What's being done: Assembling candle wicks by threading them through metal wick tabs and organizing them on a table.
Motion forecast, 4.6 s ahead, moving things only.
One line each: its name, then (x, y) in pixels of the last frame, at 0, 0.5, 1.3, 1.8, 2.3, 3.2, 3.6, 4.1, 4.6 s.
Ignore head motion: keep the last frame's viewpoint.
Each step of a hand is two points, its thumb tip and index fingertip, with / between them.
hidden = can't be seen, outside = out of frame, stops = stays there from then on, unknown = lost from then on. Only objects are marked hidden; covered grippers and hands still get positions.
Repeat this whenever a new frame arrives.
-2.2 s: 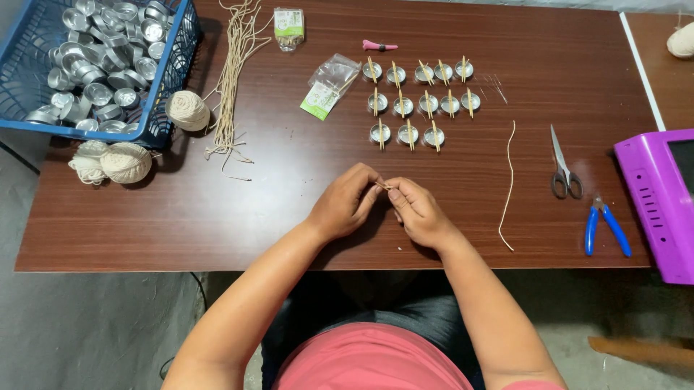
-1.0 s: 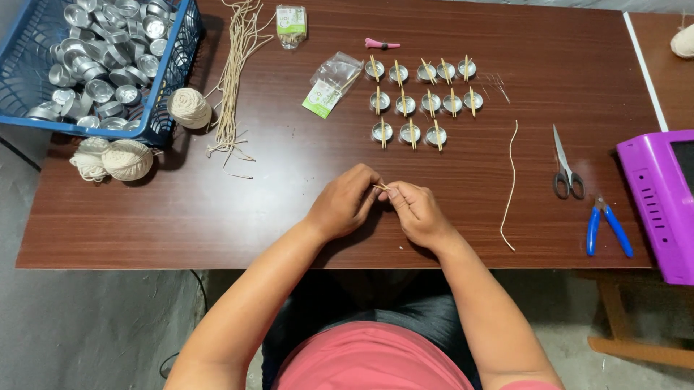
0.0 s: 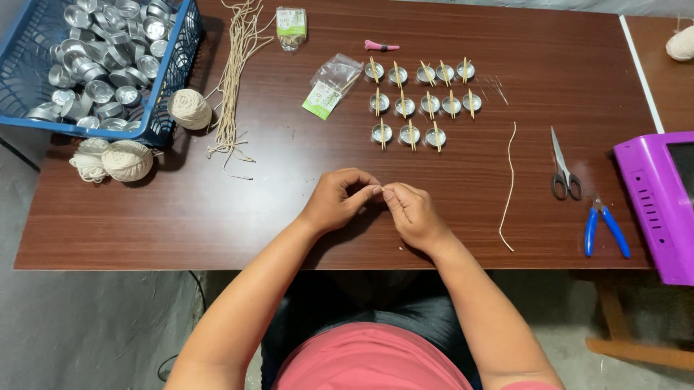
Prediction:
short candle wick: hidden hidden (371, 179) (374, 172) (375, 175) (379, 182) (378, 185) (381, 187) (383, 189)
left hand: (379, 190)/(380, 187) (374, 186)/(375, 186) (371, 192)/(376, 172) (371, 176)/(375, 174) (371, 178)/(377, 171) (375, 183)/(381, 177) (377, 185)/(384, 181) (377, 188)/(387, 185) (383, 193)/(388, 191)
right hand: (385, 187)/(377, 197) (382, 192)/(377, 190) (390, 183)/(384, 189) (395, 179)/(386, 184) (394, 183)/(389, 181) (383, 203)/(381, 198) (383, 204)/(381, 202) (390, 202)/(385, 204) (390, 196)/(385, 200)

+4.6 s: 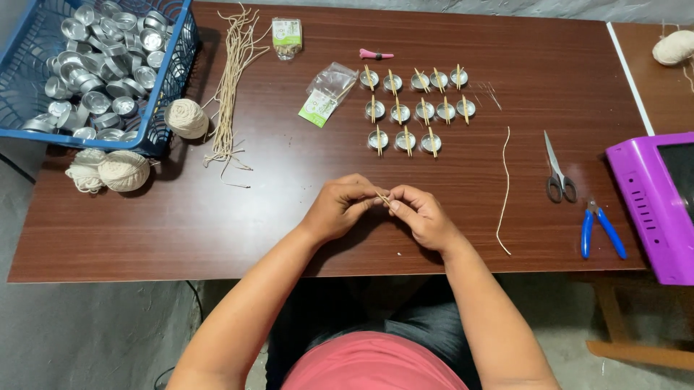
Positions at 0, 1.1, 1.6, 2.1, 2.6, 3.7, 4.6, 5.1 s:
pair of small wooden sticks: (384, 199) (383, 202) (382, 201) (382, 203) (381, 203) (380, 206) (377, 194) (393, 182)
short candle wick: (381, 195) (379, 200) (377, 196) (377, 199) (378, 199) hidden hidden (392, 183)
left hand: (380, 199)/(386, 196) (381, 205)/(381, 198) (377, 200)/(377, 193) (380, 207)/(379, 202) (380, 209)/(379, 204) (381, 209)/(380, 206) (382, 200)/(380, 192) (396, 194)/(398, 187)
right hand: (388, 202)/(383, 206) (387, 202)/(380, 215) (385, 202)/(379, 209) (385, 206)/(383, 220) (384, 207)/(383, 222) (382, 207)/(384, 223) (383, 200)/(383, 209) (402, 190)/(397, 194)

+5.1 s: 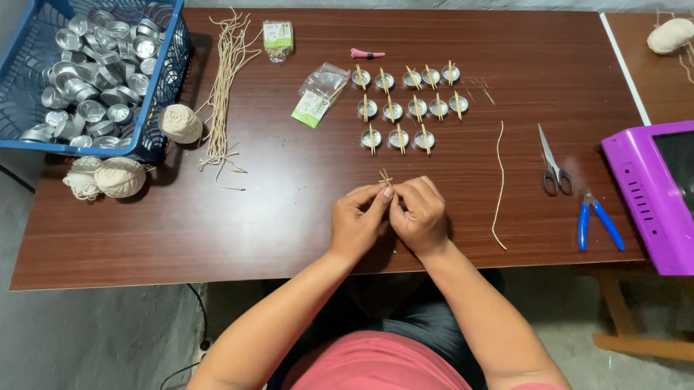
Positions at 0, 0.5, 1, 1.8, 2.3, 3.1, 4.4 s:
pair of small wooden sticks: (386, 180) (383, 178) (386, 198) (392, 203) (391, 201) (388, 193) (390, 195)
short candle wick: (385, 181) (387, 183) (386, 197) hidden hidden (385, 196) (388, 194)
left hand: (389, 192)/(391, 185) (383, 185)/(388, 184) (384, 201)/(392, 203) (391, 206)/(396, 208) (392, 207)/(396, 201) (385, 204)/(389, 202) (386, 204)/(389, 205)
right hand: (395, 188)/(390, 191) (389, 196)/(388, 197) (387, 189)/(379, 187) (394, 188)/(389, 198) (391, 187)/(388, 195) (402, 181)/(395, 173) (499, 99)/(499, 99)

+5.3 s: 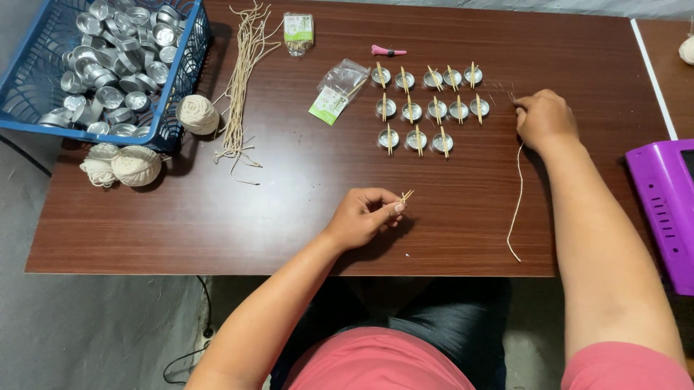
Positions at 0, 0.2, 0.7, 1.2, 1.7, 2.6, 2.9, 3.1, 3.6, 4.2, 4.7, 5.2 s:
pair of small wooden sticks: (406, 197) (406, 198) (406, 199) (407, 199) (405, 198) (407, 201) (406, 203) (409, 202) (408, 201) (408, 199) (410, 209) (418, 214)
long thin wire piece: (513, 97) (525, 104) (534, 111) stops
thin wire piece: (510, 96) (516, 110) stops
thin wire tie: (492, 99) (492, 99) (492, 99) (507, 115) (457, 234) (456, 234) hidden hidden hidden hidden hidden hidden
left hand: (403, 206)/(403, 211) (403, 207)/(403, 212) (403, 207)/(404, 212) (403, 208)/(404, 213) (401, 208)/(405, 206) (402, 209)/(405, 209) (404, 213)/(408, 209) (404, 212)/(409, 209) (404, 210)/(403, 197) (401, 205)/(405, 196) (406, 212)/(411, 204) (407, 216)/(411, 211)
right hand: (522, 110)/(516, 104) (530, 115)/(525, 112) (541, 114)/(536, 110) (526, 131)/(509, 120) (456, 245)/(458, 229) (458, 231)/(453, 229) (411, 199)/(408, 198) (412, 201)/(409, 201) (410, 202)/(405, 202) (410, 204)/(412, 202) (415, 205)/(415, 207) (408, 207)/(414, 213)

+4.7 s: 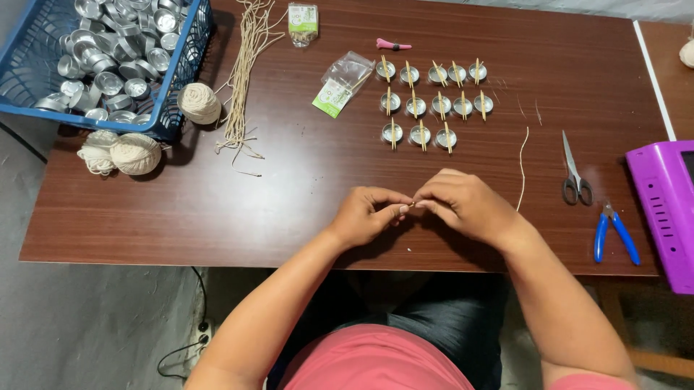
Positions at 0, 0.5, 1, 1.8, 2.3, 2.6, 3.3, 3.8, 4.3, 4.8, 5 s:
pair of small wooden sticks: (413, 205) (421, 210) (407, 191) (408, 190) (410, 200) (411, 201) (407, 186) (401, 183) (404, 187) (402, 194) (405, 194)
left hand: (408, 207)/(413, 199) (410, 212)/(414, 207) (398, 193)/(402, 185) (399, 195)/(402, 188) (404, 201)/(409, 195) (405, 203)/(411, 197) (397, 193)/(401, 185) (395, 187)/(398, 181) (396, 190)/(399, 185) (398, 194)/(395, 185) (400, 198)/(395, 189)
right hand: (419, 200)/(419, 202) (411, 203)/(417, 208) (410, 187)/(406, 188) (409, 190)/(417, 182) (412, 194)/(411, 195) (413, 194)/(413, 196) (407, 196)/(402, 192) (399, 194)/(400, 188) (403, 190)/(419, 184) (401, 194)/(401, 181) (401, 195)/(402, 183)

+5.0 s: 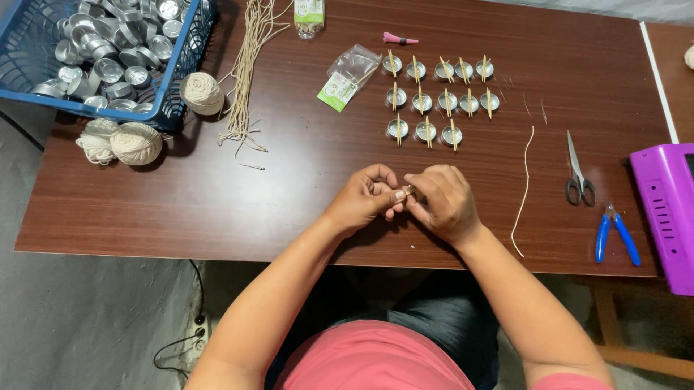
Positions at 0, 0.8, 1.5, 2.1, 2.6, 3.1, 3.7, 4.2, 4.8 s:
left hand: (404, 193)/(398, 184) (403, 192)/(402, 179) (405, 194)/(408, 185) (405, 194)/(408, 186) (404, 192)/(413, 188) (407, 197)/(414, 191) (400, 199)/(413, 196) (399, 191)/(400, 183) (399, 186)/(398, 179)
right hand: (406, 191)/(407, 179) (409, 190)/(407, 189) (410, 190)/(412, 192) (409, 193)/(413, 196) (412, 192)/(413, 193) (415, 186)/(412, 191) (416, 188)/(419, 196) (407, 189)/(403, 187) (407, 186)/(405, 186)

